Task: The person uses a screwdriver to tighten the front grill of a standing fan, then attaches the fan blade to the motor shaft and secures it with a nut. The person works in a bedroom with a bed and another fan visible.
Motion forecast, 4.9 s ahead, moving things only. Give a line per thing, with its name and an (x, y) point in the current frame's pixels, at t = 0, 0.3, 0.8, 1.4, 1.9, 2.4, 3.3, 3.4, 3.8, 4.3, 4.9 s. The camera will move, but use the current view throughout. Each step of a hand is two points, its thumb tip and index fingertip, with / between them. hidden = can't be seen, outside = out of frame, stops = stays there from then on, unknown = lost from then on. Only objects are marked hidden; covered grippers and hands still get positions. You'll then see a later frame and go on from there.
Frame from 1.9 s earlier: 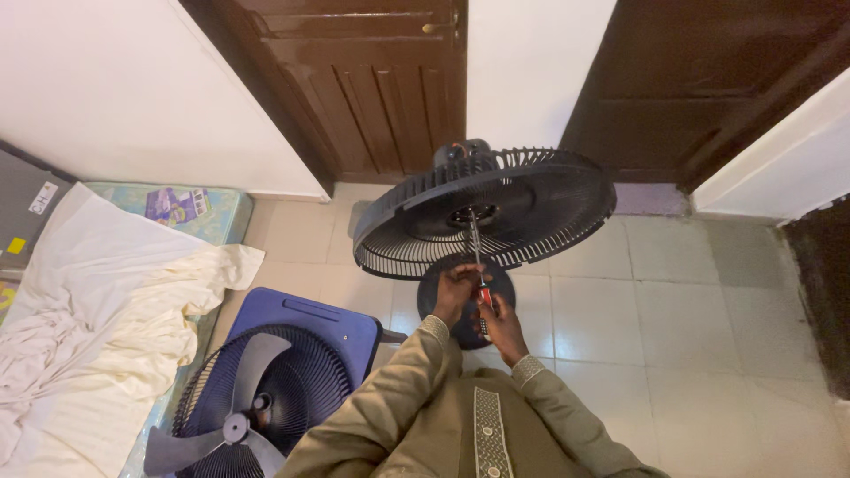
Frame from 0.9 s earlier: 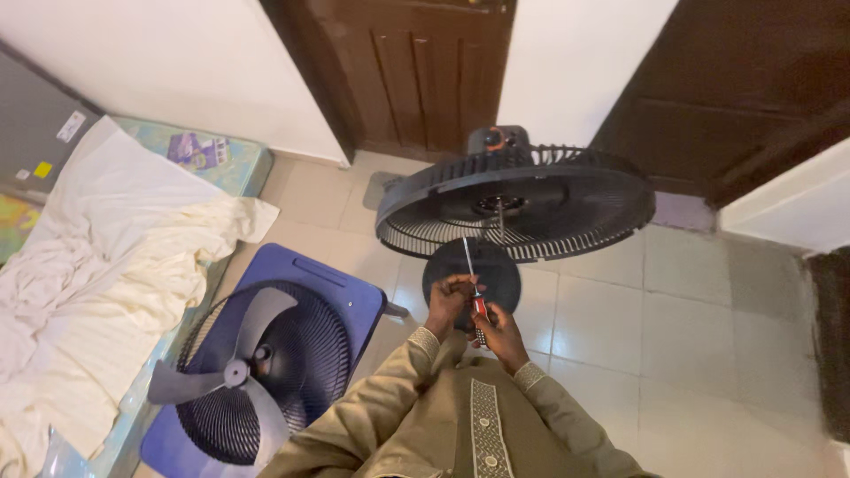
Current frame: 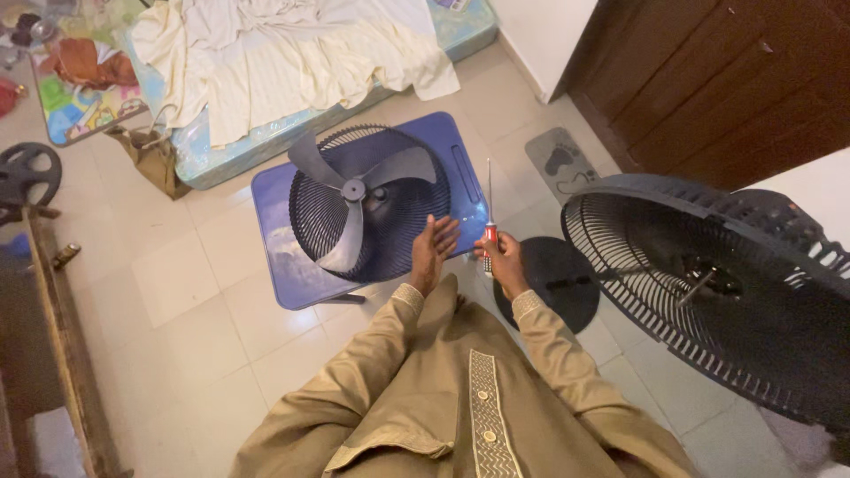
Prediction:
screwdriver with red and white flag-pattern handle: (490, 223) (478, 195) (452, 187) (464, 177) (503, 187) (586, 313) outside outside outside outside outside
small metal screw: hidden hidden hidden hidden hidden (569, 226) (682, 429) (684, 434) (704, 414) (698, 394) (689, 393)
left hand: (428, 218)/(448, 218) (402, 193)/(425, 194) (414, 174)/(436, 182) (449, 185)/(450, 182) (482, 195)/(482, 194) (553, 230)/(558, 228) (684, 424)/(689, 423) (687, 428)/(692, 426) (700, 408)/(710, 409) (693, 384)/(700, 382) (693, 384)/(696, 387)
right hand: (482, 239)/(482, 238) (469, 207)/(469, 209) (447, 198)/(455, 193) (452, 190)/(454, 193) (491, 198)/(488, 202) (588, 339)/(595, 312) outside outside outside outside outside

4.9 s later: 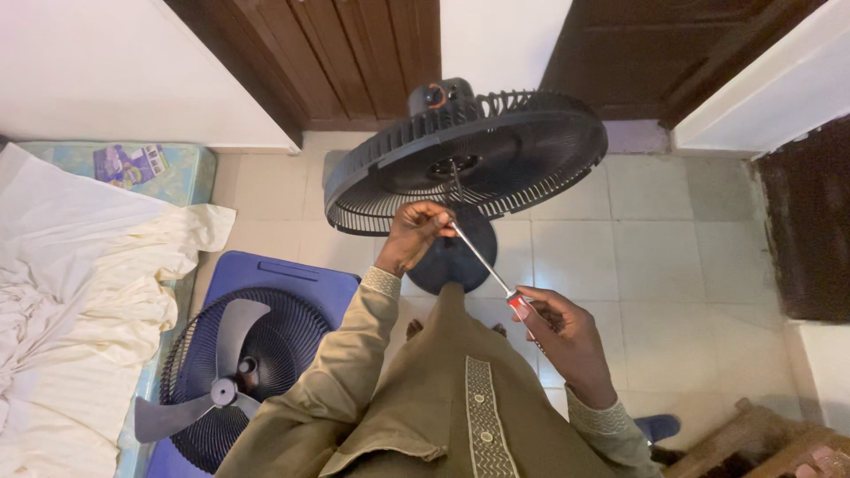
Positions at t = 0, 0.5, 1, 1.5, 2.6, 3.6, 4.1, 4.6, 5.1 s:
screwdriver with red and white flag-pattern handle: (510, 293) (514, 286) (514, 289) (516, 293) (507, 253) (482, 201) (478, 195) (480, 199) (466, 208)
black standing fan head with rear grill: (462, 163) (462, 163) (462, 163) (462, 163) (462, 163) (463, 125) (465, 131) (466, 135) (457, 150)
small metal screw: (450, 222) (453, 219) (452, 224) (453, 236) (475, 180) (458, 132) (460, 125) (461, 128) (450, 140)
left hand: (444, 215)/(448, 215) (445, 218)/(448, 219) (445, 218)/(449, 219) (450, 229)/(452, 230) (398, 214)/(352, 201) (340, 98)/(333, 74) (344, 108)/(339, 80) (346, 119)/(338, 91) (359, 164)/(348, 126)
right hand: (521, 309)/(517, 290) (525, 308)/(528, 284) (520, 310)/(525, 284) (526, 314)/(526, 290) (511, 284)/(517, 261) (481, 228)/(488, 207) (476, 220)/(484, 199) (477, 224)/(485, 203) (467, 233)/(474, 209)

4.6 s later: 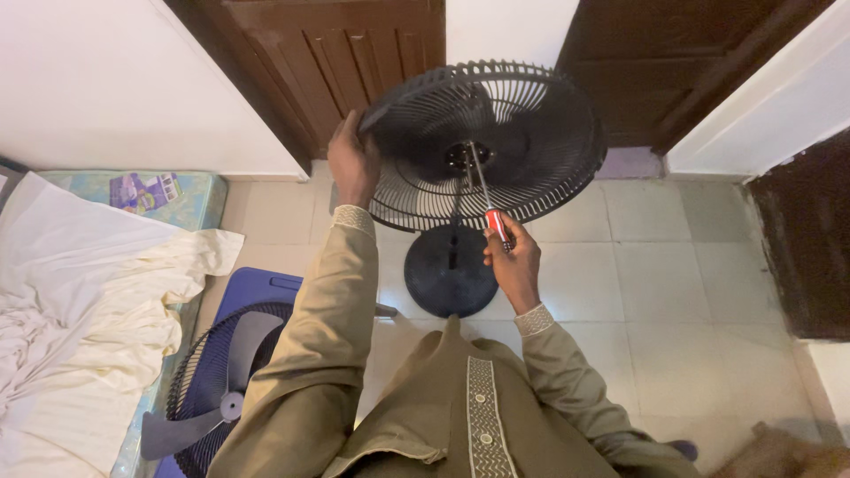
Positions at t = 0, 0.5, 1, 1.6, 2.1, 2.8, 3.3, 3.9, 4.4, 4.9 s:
screwdriver with red and white flag-pattern handle: (490, 208) (477, 217) (482, 213) (477, 217) (471, 219) (486, 218) (489, 211) (477, 209) (476, 208) (480, 202)
black standing fan head with rear grill: (477, 147) (468, 159) (470, 159) (467, 168) (466, 165) (468, 164) (467, 162) (468, 149) stops
left hand: (366, 135)/(360, 110) (379, 173)/(368, 140) (436, 93)/(439, 90) (445, 105)/(453, 98) (448, 105)/(449, 98) (442, 114)/(452, 110) (444, 108)/(445, 97) (290, 61)/(309, 47) (474, 202)/(485, 201) (469, 195)/(487, 201)
right hand: (488, 232)/(494, 213) (478, 241)/(484, 219) (478, 240)/(492, 222) (477, 238)/(480, 231) (461, 243)/(477, 240) (487, 234)/(489, 232) (491, 235)/(502, 227) (480, 235)/(485, 237) (498, 224)/(479, 228) (498, 233)/(483, 228)

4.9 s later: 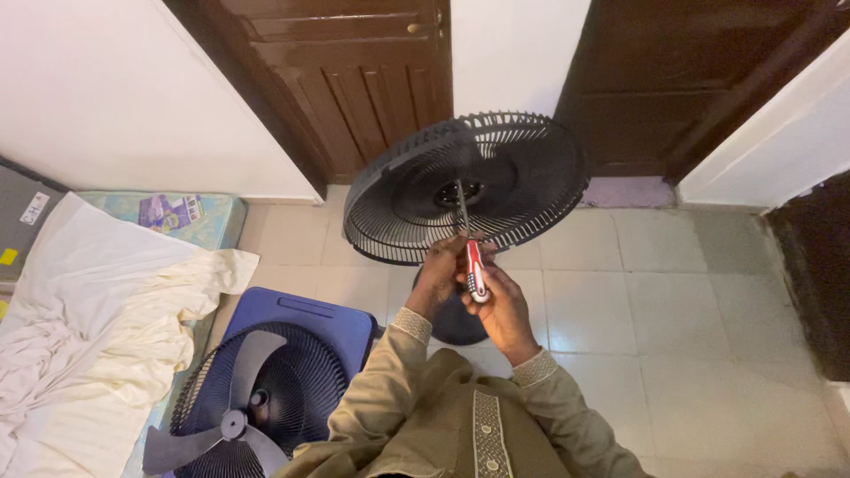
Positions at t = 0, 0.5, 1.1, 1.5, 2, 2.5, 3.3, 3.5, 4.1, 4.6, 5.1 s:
left hand: (461, 231)/(480, 237) (476, 229)/(477, 242) (463, 225)/(472, 236) (482, 242)/(473, 246) (483, 245)/(473, 243) (485, 250)/(476, 242) (475, 246)/(482, 237) (481, 245)/(480, 237) (487, 249)/(481, 247) (485, 249)/(478, 245) (480, 245)/(476, 242)
right hand: (488, 271)/(474, 264) (479, 273)/(478, 272) (490, 268)/(477, 271) (471, 279)/(487, 274) (477, 276)/(492, 273) (485, 275)/(495, 274) (504, 268)/(480, 277) (489, 274)/(484, 279) (477, 280)/(492, 279) (480, 278)/(491, 276) (486, 274)/(483, 282)

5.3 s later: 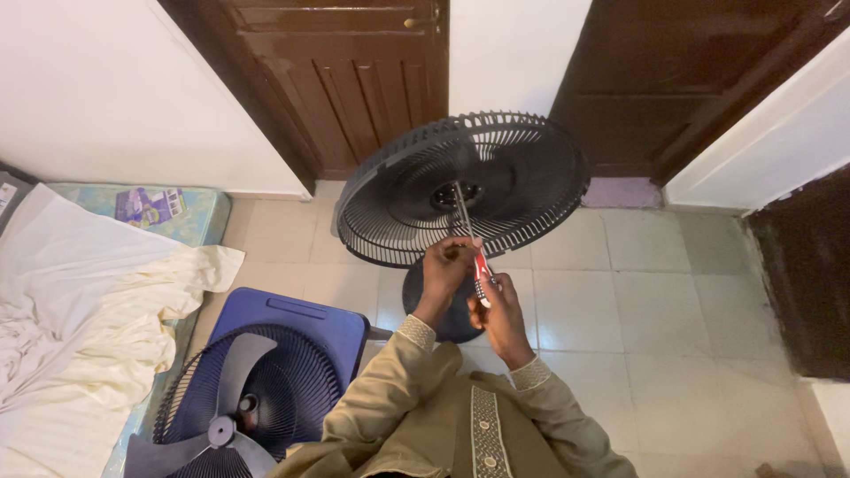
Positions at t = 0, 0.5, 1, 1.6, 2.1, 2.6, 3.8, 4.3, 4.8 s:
screwdriver with red and white flag-pattern handle: (475, 247) (468, 255) (464, 286) (385, 321) (366, 320) (373, 329) (429, 311) (485, 331) (497, 333)
small metal screw: hidden hidden hidden hidden hidden hidden (374, 272) (431, 270) (451, 261)
left hand: (476, 249)/(475, 243) (463, 253)/(471, 250) (463, 291)/(469, 283) (376, 314)/(384, 312) (337, 327)/(335, 335) (337, 329)/(339, 331) (367, 272)/(375, 266) (424, 268)/(433, 262) (445, 261)/(454, 255)
right hand: (484, 276)/(481, 282) (466, 289)/(471, 288) (453, 327)/(461, 317) (402, 334)/(405, 330) (363, 324)/(366, 317) (373, 333)/(375, 327) (436, 324)/(428, 303) (492, 346)/(483, 322) (504, 342)/(497, 338)

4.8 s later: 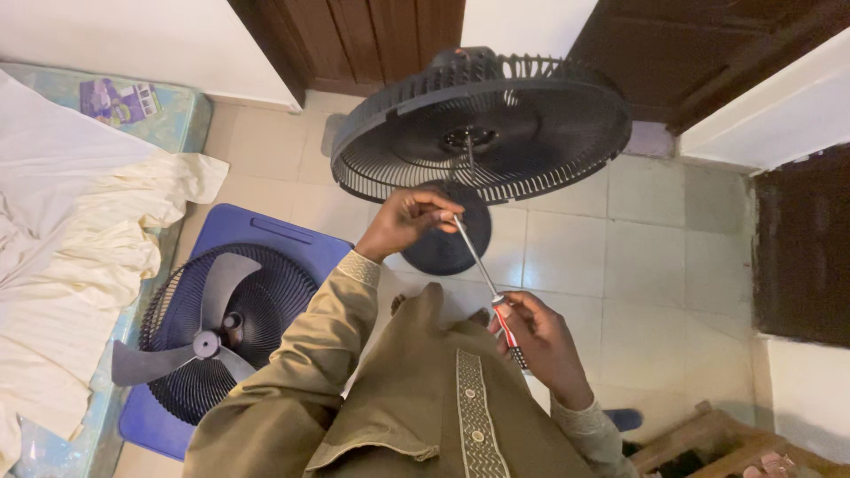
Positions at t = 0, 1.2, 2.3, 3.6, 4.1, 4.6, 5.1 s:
screwdriver with red and white flag-pattern handle: (497, 297) (470, 224) (464, 217) (455, 207) stops
black standing fan head with rear grill: (478, 133) (483, 141) (499, 140) stops
small metal screw: (454, 216) (452, 153) (461, 147) (465, 139) (457, 138) stops
left hand: (448, 216)/(459, 210) (346, 171)/(333, 153) (359, 165)/(348, 146) (448, 192)/(460, 189) (452, 195)/(462, 194) (453, 189)/(458, 195) (454, 194)/(454, 198)
right hand: (504, 309)/(496, 302) (469, 239)/(474, 233) (466, 224)/(461, 223) (460, 236)/(443, 227) (462, 237)/(450, 236) (452, 235)/(447, 238) (441, 242)/(451, 243)

